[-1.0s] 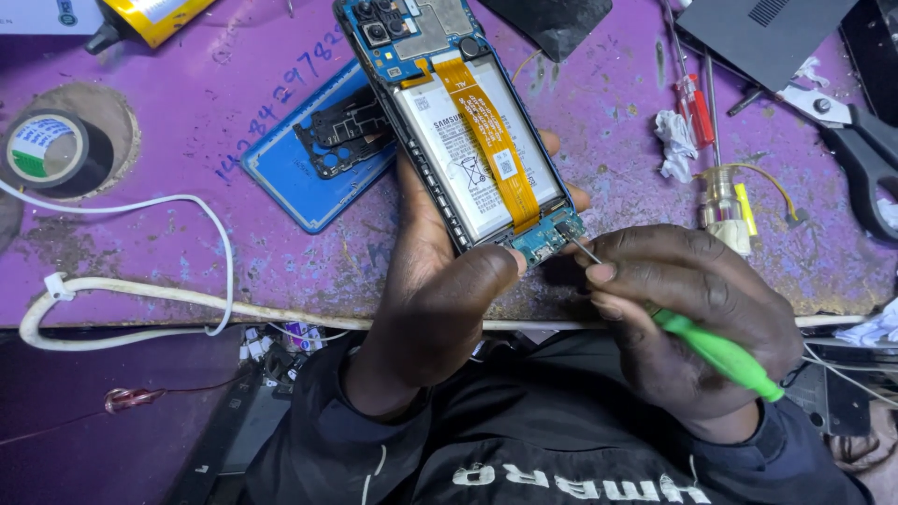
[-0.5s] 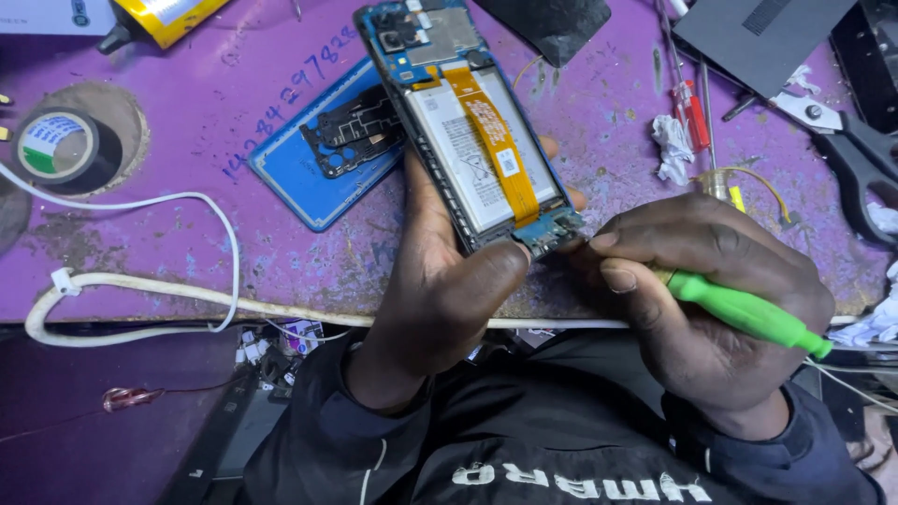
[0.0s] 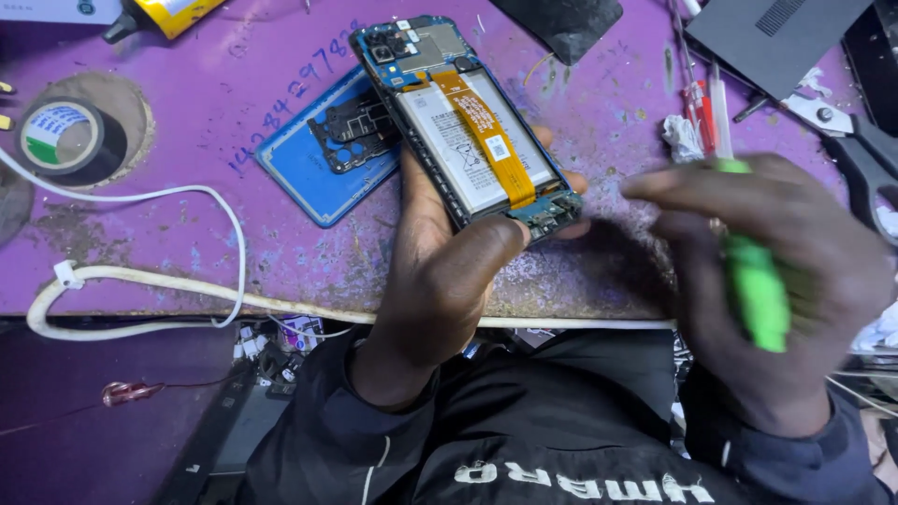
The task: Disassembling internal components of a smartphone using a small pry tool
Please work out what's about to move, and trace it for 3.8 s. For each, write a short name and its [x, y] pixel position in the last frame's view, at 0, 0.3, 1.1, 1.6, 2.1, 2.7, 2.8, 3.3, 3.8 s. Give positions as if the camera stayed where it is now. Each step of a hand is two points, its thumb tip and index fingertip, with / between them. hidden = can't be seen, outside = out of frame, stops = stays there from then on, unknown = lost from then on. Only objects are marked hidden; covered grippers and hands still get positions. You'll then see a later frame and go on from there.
opened Samsung smartphone: [460, 135] [465, 140] [474, 138] [477, 137] [481, 128] [470, 126] [468, 126] [466, 124] [473, 116]
green-handled screwdriver: [744, 231] [676, 213] [682, 195] [683, 186] [688, 195] [669, 209] [646, 219] [691, 208] [732, 164]
small blue charging circuit board: [547, 215] [546, 211] [547, 200] [546, 199] [553, 207] [553, 211] [552, 218] [582, 200] [627, 170]
left hand: [520, 217]/[482, 104] [518, 226]/[486, 105] [522, 226]/[489, 101] [523, 224]/[506, 117] [522, 249]/[497, 107] [521, 248]/[485, 109] [523, 247]/[484, 110] [525, 244]/[482, 107] [540, 233]/[491, 109]
right hand: [673, 213]/[662, 185] [576, 202]/[595, 178] [579, 188]/[606, 161] [581, 186]/[606, 159] [590, 195]/[608, 173] [569, 214]/[587, 172] [558, 216]/[572, 180] [613, 182]/[635, 168] [641, 170]/[692, 125]

